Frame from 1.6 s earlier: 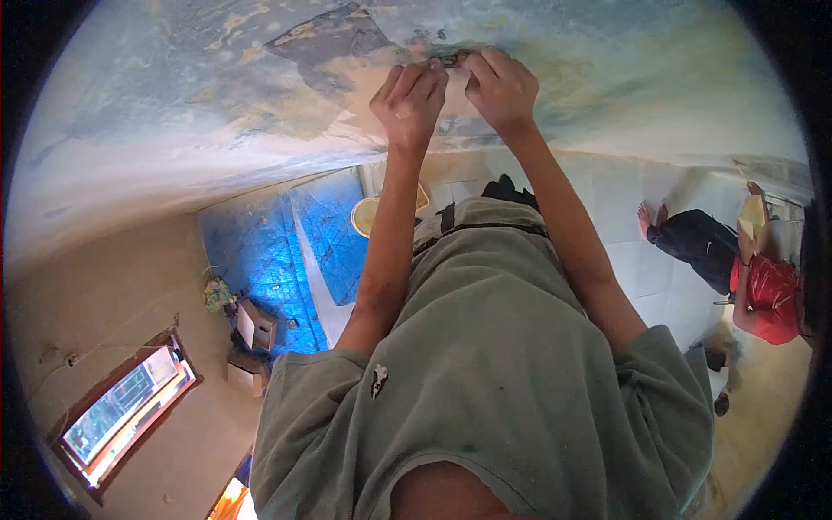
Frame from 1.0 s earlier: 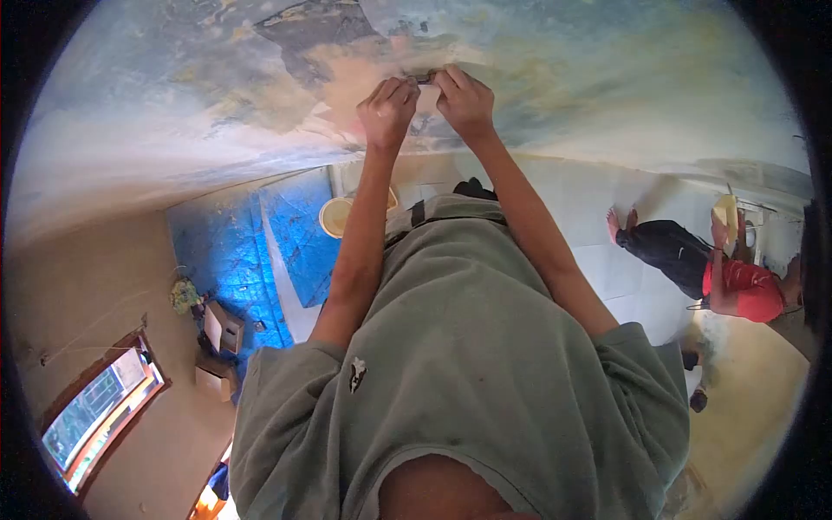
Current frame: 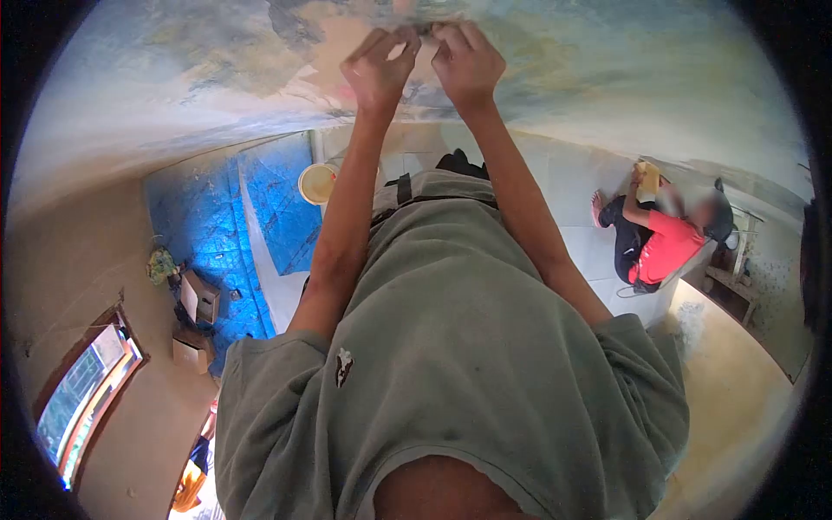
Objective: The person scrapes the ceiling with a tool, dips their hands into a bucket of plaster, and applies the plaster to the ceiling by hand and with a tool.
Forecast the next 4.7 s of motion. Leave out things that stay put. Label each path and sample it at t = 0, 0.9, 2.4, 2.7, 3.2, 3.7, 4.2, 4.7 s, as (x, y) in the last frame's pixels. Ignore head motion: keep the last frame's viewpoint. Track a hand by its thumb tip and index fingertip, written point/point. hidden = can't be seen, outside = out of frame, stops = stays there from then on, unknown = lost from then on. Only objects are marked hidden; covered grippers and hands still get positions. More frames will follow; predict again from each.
small flat metal scraper: (424, 30) (434, 42) (430, 11) (441, 7) (432, 23) (438, 11) (446, 33) (457, 20)
left hand: (414, 34)/(409, 34) (425, 47)/(423, 46) (415, 22)/(408, 20) (426, 18)/(418, 18) (421, 29)/(413, 28) (431, 20)/(422, 18) (431, 41)/(424, 38) (444, 30)/(435, 31)
right hand: (445, 44)/(441, 36) (459, 56)/(453, 45) (451, 28)/(447, 20) (463, 22)/(456, 17) (454, 30)/(451, 23) (461, 24)/(457, 14) (469, 42)/(462, 35) (484, 36)/(476, 26)

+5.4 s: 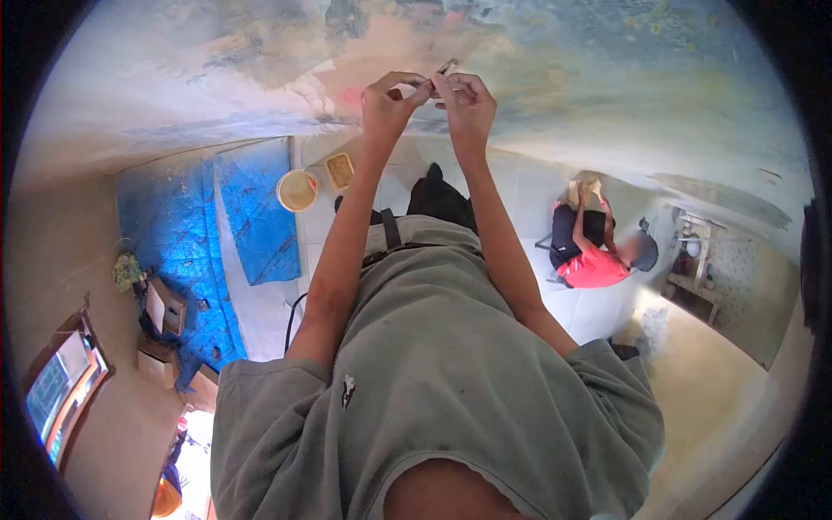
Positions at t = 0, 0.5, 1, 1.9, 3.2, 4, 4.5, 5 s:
small flat metal scraper: (439, 77) (447, 99) (456, 100) (432, 131) (493, 46) (475, 8) (388, 48) (351, 113)
left hand: (426, 87)/(422, 81) (436, 103)/(438, 97) (455, 103)/(443, 97) (437, 120)/(431, 114) (317, 75)/(331, 67) (330, 75)/(345, 65) (372, 62)/(364, 51) (346, 114)/(345, 105)
right hand: (438, 78)/(445, 81) (460, 92)/(455, 93) (459, 90)/(464, 78) (428, 134)/(438, 121) (499, 61)/(480, 52) (502, 25)/(486, 18) (397, 49)/(390, 38) (357, 133)/(365, 113)

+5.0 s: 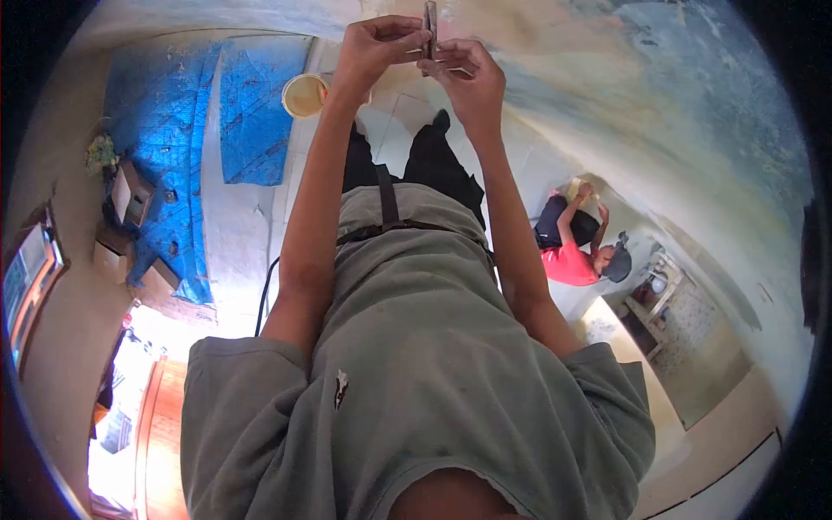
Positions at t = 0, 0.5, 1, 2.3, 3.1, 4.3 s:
small flat metal scraper: (429, 38) (440, 48) (494, 70) (603, 53) (606, 42) (599, 45)
left hand: (424, 36)/(423, 27) (438, 50)/(436, 35) (477, 75)/(477, 61) (594, 51)/(588, 46) (595, 43)/(585, 37) (588, 39)/(569, 35)
right hand: (427, 62)/(443, 44) (465, 58)/(462, 59) (492, 67)/(489, 61) (600, 62)/(594, 63) stops

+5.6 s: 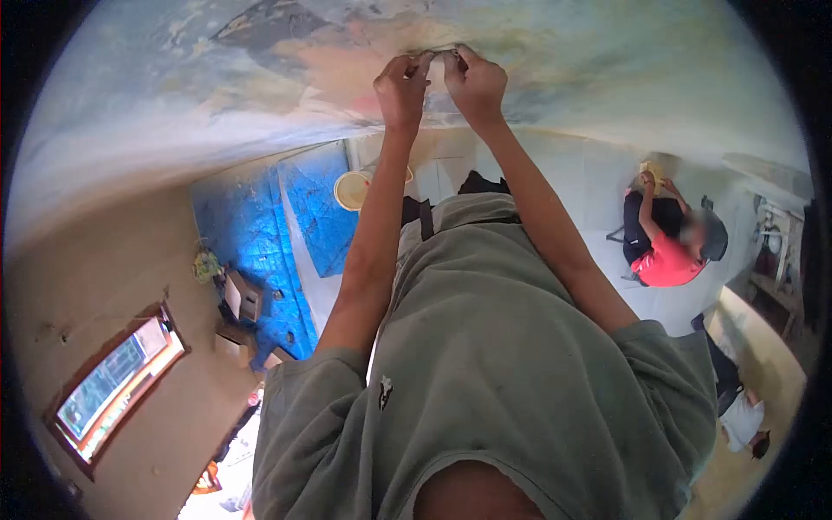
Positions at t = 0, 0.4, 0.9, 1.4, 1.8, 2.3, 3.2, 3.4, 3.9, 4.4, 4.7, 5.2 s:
small flat metal scraper: (439, 51) (413, 71) (349, 90) (331, 76) (343, 92) (364, 99) (459, 48) (454, 57) (470, 46) (462, 63) (456, 51) (419, 67)
left hand: (428, 55)/(418, 65) (407, 72)/(395, 81) (345, 108)/(343, 108) (323, 90)/(324, 91) (334, 105)/(334, 100) (365, 99)/(356, 88) (342, 95)/(349, 91) (335, 100)/(342, 95) (339, 93)/(347, 88) (354, 91)/(364, 87) (369, 89)/(379, 87) (393, 76)/(393, 64)
right hand: (446, 53)/(451, 53) (420, 69)/(432, 72) (344, 92)/(352, 91) (329, 78)/(333, 76) (334, 95)/(344, 72) (367, 107)/(370, 92) (454, 48)/(453, 61) (449, 57)/(450, 81) (464, 46)/(456, 65) (457, 56)/(457, 83) (452, 50)/(455, 78) (420, 63)/(433, 78)

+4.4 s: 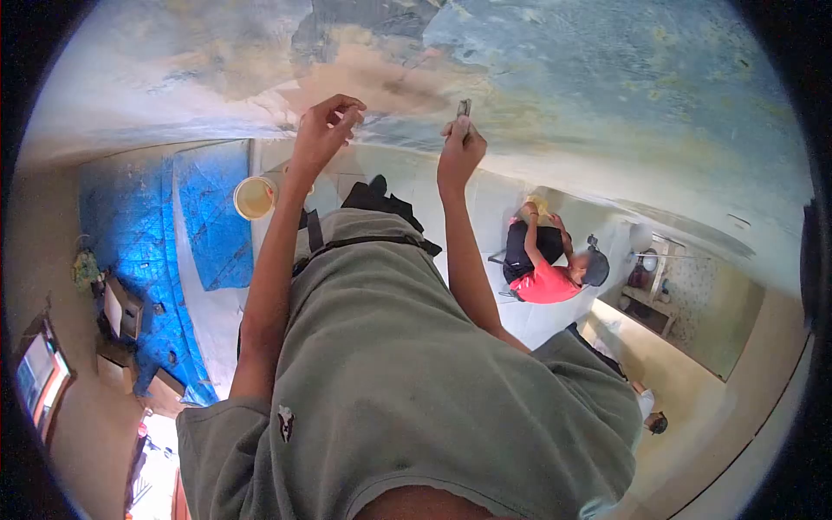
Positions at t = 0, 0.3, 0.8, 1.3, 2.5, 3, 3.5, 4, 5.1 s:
small flat metal scraper: (463, 116) (468, 106) (437, 112) (429, 122) (463, 88) (464, 89) (472, 87) (472, 85) (461, 94)
left hand: (356, 109)/(363, 106) (374, 113)/(379, 112) (413, 113)/(413, 98) (415, 120)/(414, 109) (446, 93)/(449, 85) (449, 97)/(453, 93) (450, 96)/(461, 90) (457, 87)/(462, 80) (448, 94)/(451, 91)
right hand: (463, 108)/(449, 131) (466, 104)/(455, 128) (444, 110)/(442, 126) (440, 132)/(456, 124) (477, 97)/(497, 105) (477, 97)/(484, 112) (483, 94)/(496, 105) (480, 93)/(487, 108) (470, 97)/(474, 110)

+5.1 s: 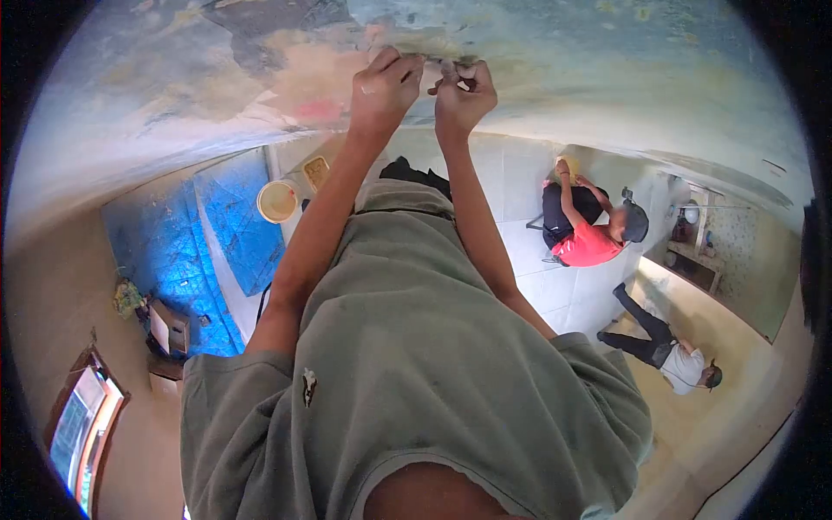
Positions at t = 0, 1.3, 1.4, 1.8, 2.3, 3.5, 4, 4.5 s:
small flat metal scraper: (435, 62) (428, 58) (437, 39) (443, 34) (428, 50) (370, 42) (338, 48) (337, 63)
left hand: (420, 65)/(421, 61) (421, 63)/(417, 62) (422, 52)/(418, 50) (424, 51)/(423, 48) (413, 62)/(410, 57) (354, 48)/(346, 52) (322, 55)/(317, 60) (327, 67)/(319, 68)
right hand: (447, 63)/(455, 76) (445, 61)/(455, 74) (451, 51)/(462, 65) (460, 33)/(469, 51) (448, 56)/(455, 66) (383, 45)/(400, 54) (355, 54)/(369, 62) (346, 61)/(359, 68)

